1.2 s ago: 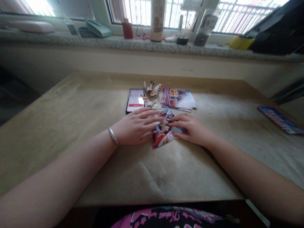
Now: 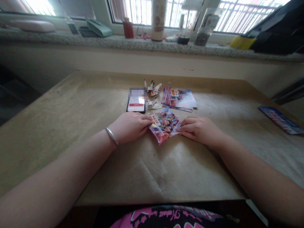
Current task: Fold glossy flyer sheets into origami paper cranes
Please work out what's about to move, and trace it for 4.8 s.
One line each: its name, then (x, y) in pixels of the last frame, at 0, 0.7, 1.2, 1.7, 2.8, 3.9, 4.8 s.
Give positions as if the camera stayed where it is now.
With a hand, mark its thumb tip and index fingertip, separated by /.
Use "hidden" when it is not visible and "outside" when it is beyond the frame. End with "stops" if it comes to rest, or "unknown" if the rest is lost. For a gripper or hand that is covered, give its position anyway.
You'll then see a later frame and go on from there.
glossy flyer sheet: (164, 125) (168, 118) (166, 118) (167, 118) (167, 125) (165, 119) (161, 117)
left hand: (149, 127)/(153, 124) (151, 121)/(150, 119) (151, 121)/(154, 115) (148, 120)/(151, 118) (153, 126)/(155, 127) (153, 131)/(156, 128) (159, 139)/(158, 130)
right hand: (181, 133)/(177, 133) (179, 123)/(186, 129) (177, 125)/(184, 124) (183, 125)/(185, 125) (185, 133)/(184, 134) (177, 131)/(175, 133) (174, 130)/(171, 132)

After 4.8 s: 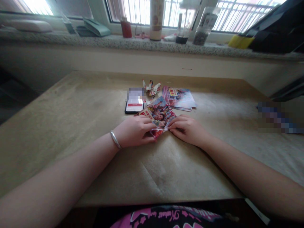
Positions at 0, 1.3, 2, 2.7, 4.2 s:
left hand: (157, 139)/(156, 130) (154, 121)/(151, 123) (152, 119)/(149, 121) (155, 129)/(155, 128) (155, 129)/(156, 124)
right hand: (172, 130)/(169, 132) (172, 127)/(166, 126) (170, 126)/(163, 124) (174, 128)/(168, 127) (172, 128)/(168, 127)

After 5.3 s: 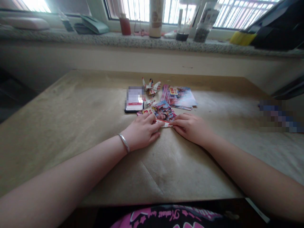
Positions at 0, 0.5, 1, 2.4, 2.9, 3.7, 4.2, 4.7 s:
right hand: (174, 126)/(170, 126) (176, 126)/(174, 127) (176, 126)/(174, 127) (178, 128)/(171, 128) (182, 128)/(177, 129) (189, 126)/(184, 129) (191, 126)/(186, 129) (190, 124)/(184, 126)

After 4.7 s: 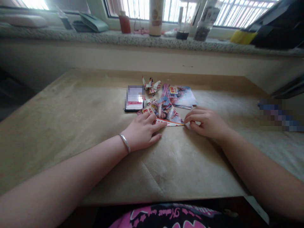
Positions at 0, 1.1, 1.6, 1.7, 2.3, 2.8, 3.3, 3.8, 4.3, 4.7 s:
left hand: (162, 135)/(166, 124) (161, 137)/(166, 126) (160, 136)/(165, 126) (160, 136)/(165, 127) (152, 131)/(160, 129) (147, 129)/(154, 130) (140, 128)/(150, 132) (136, 129)/(147, 133) (150, 135)/(161, 127) (148, 130)/(154, 131)
right hand: (190, 123)/(185, 125) (177, 128)/(167, 128) (177, 128)/(167, 128) (177, 128)/(167, 128) (177, 129)/(167, 128) (177, 130)/(168, 128) (178, 129)/(169, 128) (178, 130)/(169, 129) (172, 131)/(161, 128) (174, 131)/(165, 129)

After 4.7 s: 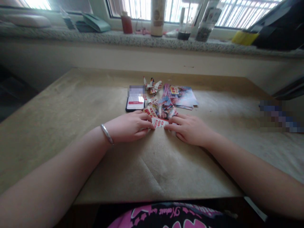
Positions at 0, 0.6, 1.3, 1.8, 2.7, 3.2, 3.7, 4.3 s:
glossy flyer sheet: (162, 114) (163, 114) (163, 115) (164, 115) (171, 125) (169, 127) (173, 115) (169, 117)
left hand: (149, 130)/(155, 130) (141, 129)/(148, 133) (140, 127)/(146, 132) (151, 127)/(153, 126) (154, 127)/(155, 128) (153, 122)/(152, 122) (158, 130)/(162, 126) (158, 130)/(160, 124)
right hand: (175, 131)/(166, 128) (184, 126)/(177, 129) (194, 123)/(187, 129) (193, 118)/(186, 119) (181, 119)/(176, 116) (181, 120)/(180, 118) (189, 112)/(185, 109) (179, 124)/(175, 124)

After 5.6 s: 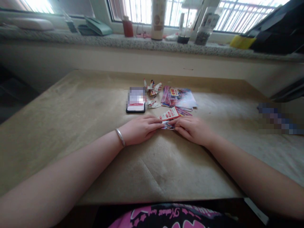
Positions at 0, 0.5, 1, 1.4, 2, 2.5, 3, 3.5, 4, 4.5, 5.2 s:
glossy flyer sheet: (171, 118) (174, 121) (175, 121) (173, 121) (183, 115) (168, 122) (166, 120) (166, 120) (166, 119) (175, 115) (176, 115)
left hand: (156, 131)/(165, 126) (156, 131)/(163, 129) (156, 131)/(164, 127) (156, 132)/(164, 126) (156, 131)/(164, 127) (155, 130)/(161, 128) (154, 132)/(159, 132) (154, 131)/(160, 131) (153, 132)/(159, 132) (152, 132)/(158, 133) (149, 131)/(153, 132)
right hand: (176, 129)/(173, 130) (178, 121)/(180, 123) (179, 121)/(183, 122) (175, 123)/(177, 122) (165, 123)/(167, 124) (166, 124)/(170, 125) (165, 124)/(168, 125) (164, 125)/(167, 125) (164, 124)/(168, 125) (161, 126)/(165, 127) (160, 126)/(164, 127)

